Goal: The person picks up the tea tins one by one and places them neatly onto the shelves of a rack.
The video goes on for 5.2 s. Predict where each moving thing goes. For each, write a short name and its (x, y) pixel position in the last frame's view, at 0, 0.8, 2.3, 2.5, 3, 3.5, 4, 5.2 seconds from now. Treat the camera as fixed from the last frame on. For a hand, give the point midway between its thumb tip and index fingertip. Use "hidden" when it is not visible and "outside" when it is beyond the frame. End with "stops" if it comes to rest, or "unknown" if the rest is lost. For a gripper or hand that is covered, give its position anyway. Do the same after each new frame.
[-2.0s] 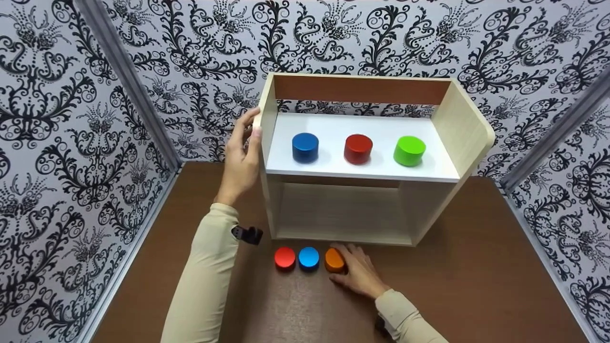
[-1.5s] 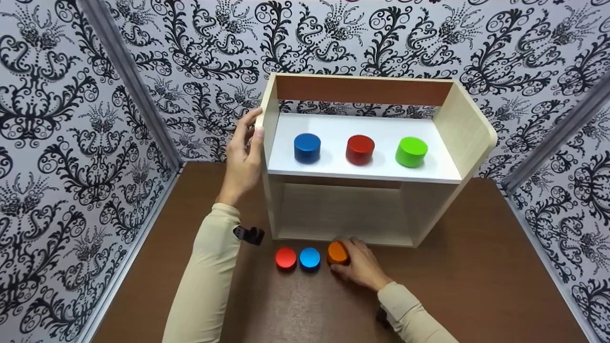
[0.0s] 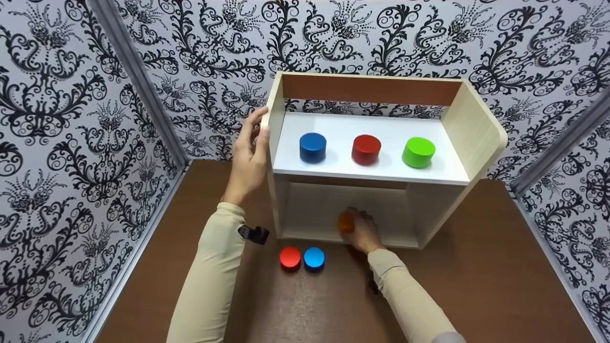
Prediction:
right hand: (346, 223) (348, 223) (333, 267) (331, 269) (325, 266) (315, 262) (310, 262) (310, 256)

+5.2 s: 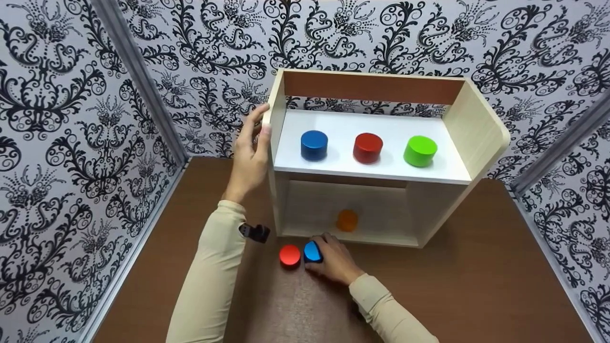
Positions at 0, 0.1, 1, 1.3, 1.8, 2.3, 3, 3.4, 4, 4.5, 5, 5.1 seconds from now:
small blue tea tin: (314, 252) (313, 248) (307, 218) stops
right hand: (310, 255) (309, 251) (307, 221) (307, 220) (305, 220) (308, 217) (312, 243) (308, 260) (298, 261) (289, 261) stops

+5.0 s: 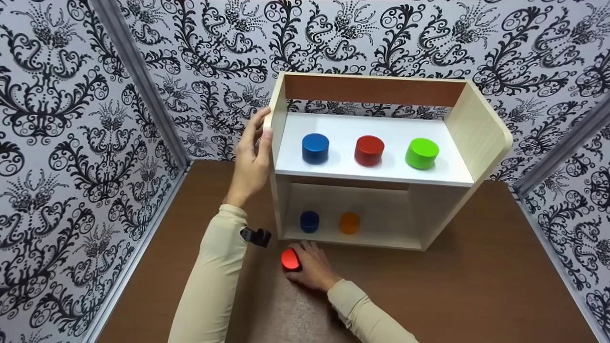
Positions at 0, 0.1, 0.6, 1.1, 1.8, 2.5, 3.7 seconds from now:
small red tea tin: (291, 260) (291, 261) (303, 260) (353, 248) (386, 224) stops
right hand: (289, 263) (289, 264) (302, 263) (350, 251) (386, 228) (389, 226) (394, 235)

